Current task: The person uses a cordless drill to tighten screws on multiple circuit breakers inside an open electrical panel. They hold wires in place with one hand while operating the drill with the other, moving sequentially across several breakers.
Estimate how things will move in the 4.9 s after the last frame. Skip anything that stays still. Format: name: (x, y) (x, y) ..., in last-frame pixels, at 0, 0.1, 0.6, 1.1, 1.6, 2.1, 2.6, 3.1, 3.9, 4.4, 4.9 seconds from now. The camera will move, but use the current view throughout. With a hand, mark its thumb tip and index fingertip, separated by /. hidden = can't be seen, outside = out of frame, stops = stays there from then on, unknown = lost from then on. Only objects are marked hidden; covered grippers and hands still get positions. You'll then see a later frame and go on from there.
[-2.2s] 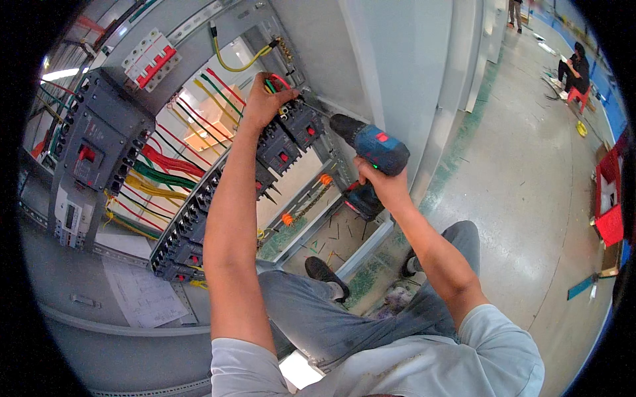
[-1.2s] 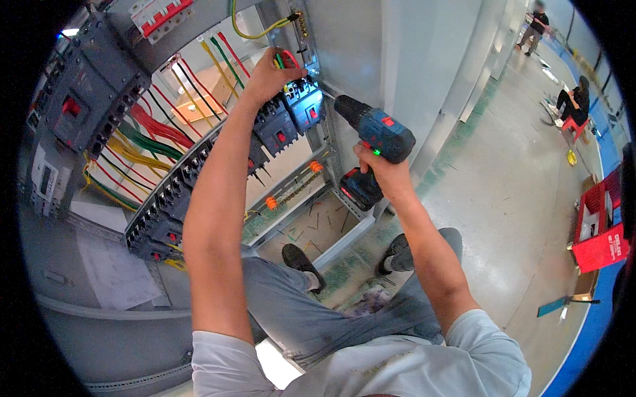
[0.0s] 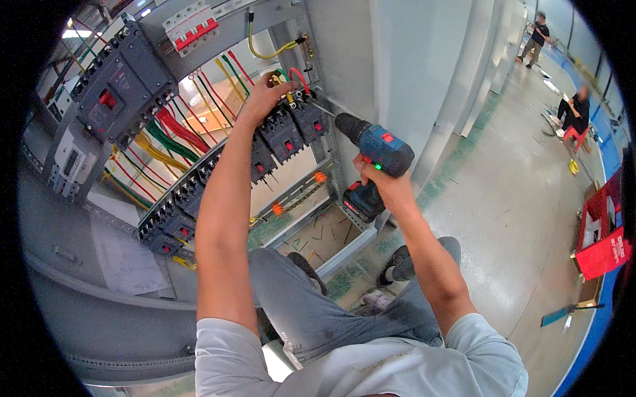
blue and black cordless drill: (379, 151) (373, 150) (363, 148) (365, 150) (369, 154) (369, 159) (367, 159) (366, 158) (366, 149) (361, 147) (371, 156)
right hand: (359, 164)/(362, 157) (355, 165)/(358, 159) (342, 159)/(346, 156) (344, 163)/(347, 159) (348, 165)/(351, 161) (348, 170)/(350, 164) (348, 170)/(350, 166) (346, 169)/(350, 162) (348, 163)/(350, 160) (343, 164)/(349, 156) (354, 170)/(356, 164)

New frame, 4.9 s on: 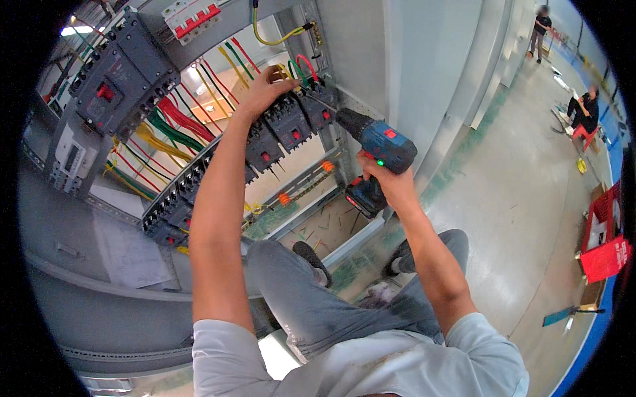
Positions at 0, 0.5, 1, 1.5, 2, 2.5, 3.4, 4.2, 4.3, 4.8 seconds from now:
blue and black cordless drill: (381, 147) (363, 147) (365, 140) (364, 150) (368, 152) (369, 154) (362, 159) (365, 155) (364, 157) (368, 149)
right hand: (363, 161)/(365, 154) (341, 160)/(349, 153) (344, 154)/(349, 155) (344, 162)/(349, 158) (348, 164)/(352, 161) (348, 166)/(351, 161) (347, 172)/(351, 163) (348, 166)/(352, 161) stops

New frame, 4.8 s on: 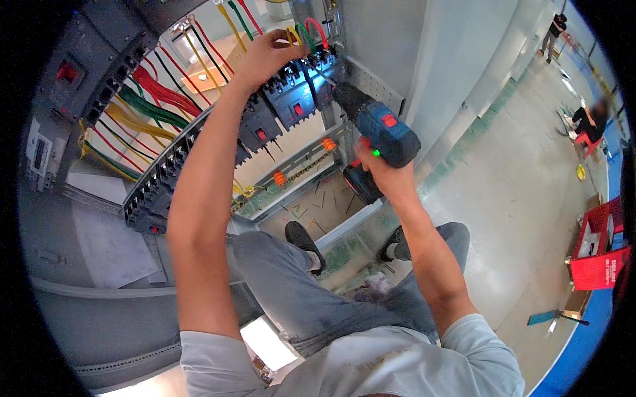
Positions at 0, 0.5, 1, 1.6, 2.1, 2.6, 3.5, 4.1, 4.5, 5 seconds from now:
blue and black cordless drill: (382, 132) (373, 129) (389, 159) (386, 159) (366, 144) (359, 141) (364, 150) stops
red wire: (248, 13) (248, 13) (248, 13) (268, 30) (282, 54) (278, 49) (271, 42) (276, 43) (271, 49) (267, 40)
left hand: (305, 50)/(293, 39) (300, 51)/(286, 41) (250, 31)/(232, 25) (265, 16)/(273, 39) (290, 42)/(275, 43) (272, 36)/(280, 52) (287, 46)/(271, 53) (290, 54)/(283, 57) (283, 61)/(284, 61) (285, 55)/(275, 57)
right hand: (357, 146)/(362, 143) (350, 146)/(356, 140) (368, 172)/(372, 159) (362, 174)/(366, 162) (342, 159)/(348, 149) (334, 152)/(340, 145) (337, 162)/(342, 153) (339, 161)/(344, 152) (339, 160)/(343, 151) (336, 163)/(346, 139)

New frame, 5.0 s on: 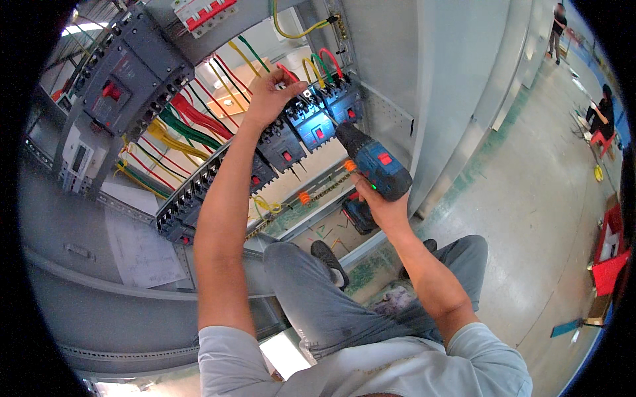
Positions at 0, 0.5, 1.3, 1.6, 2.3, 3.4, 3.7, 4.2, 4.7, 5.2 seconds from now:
blue and black cordless drill: (378, 168) (379, 171) (364, 157) (362, 152) (367, 180) (368, 169) stops
left hand: (303, 84)/(294, 86) (307, 89)/(295, 91) (309, 91)/(295, 92) (309, 92)/(296, 92) (305, 85)/(292, 90) (309, 90)/(294, 91) (309, 90)/(295, 92) (310, 88)/(297, 92) (317, 88)/(302, 84) (316, 87)/(297, 92)
right hand: (354, 181)/(362, 159) (355, 186)/(364, 167) (365, 173)/(363, 124) (362, 169)/(361, 122) (352, 188)/(370, 152) (358, 185)/(365, 168) (356, 186)/(362, 165) (355, 182)/(362, 163) (357, 183)/(363, 165) (356, 183)/(361, 160)

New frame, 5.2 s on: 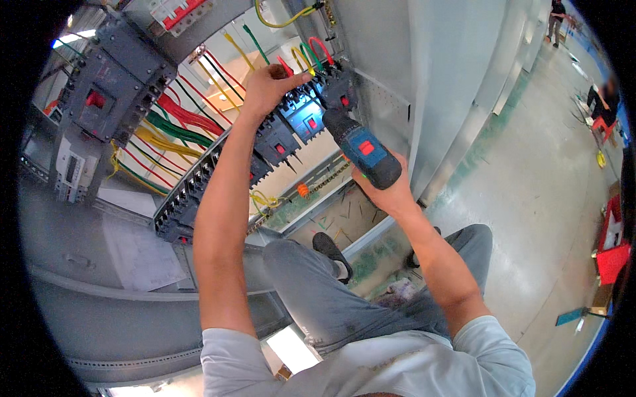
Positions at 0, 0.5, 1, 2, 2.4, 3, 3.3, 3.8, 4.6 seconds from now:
blue and black cordless drill: (366, 152) (358, 152) (354, 158) (378, 161) (367, 152) (356, 155) (360, 152) (360, 149) (356, 161)
green wire: (255, 43) (255, 43) (255, 43) (249, 47) (257, 54) (271, 88) (270, 72) (264, 71) (271, 67)
left hand: (307, 75)/(289, 82) (306, 80)/(278, 55) (307, 83)/(297, 80) (248, 33)/(258, 39) (231, 35)/(274, 55) (272, 73)/(283, 88) (281, 71)/(279, 80) (281, 72)/(274, 80) (289, 75)/(282, 79)
right hand: (352, 173)/(357, 148) (351, 168)/(356, 139) (351, 173)/(356, 139) (359, 177)/(364, 167) (347, 170)/(353, 160) (334, 170)/(340, 153) (336, 167)/(341, 161) (336, 166)/(341, 159) (338, 172)/(344, 157)

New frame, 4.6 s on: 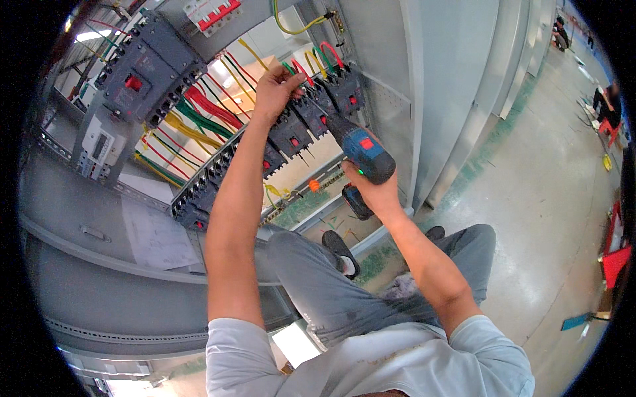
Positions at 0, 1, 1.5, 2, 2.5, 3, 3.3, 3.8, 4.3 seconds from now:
right hand: (347, 163)/(353, 149) (348, 171)/(362, 139) (349, 172)/(363, 138) (351, 170)/(363, 138) (351, 175)/(359, 151) (351, 168)/(357, 161) (350, 166)/(355, 158) (348, 160)/(352, 155) (353, 164)/(360, 149)

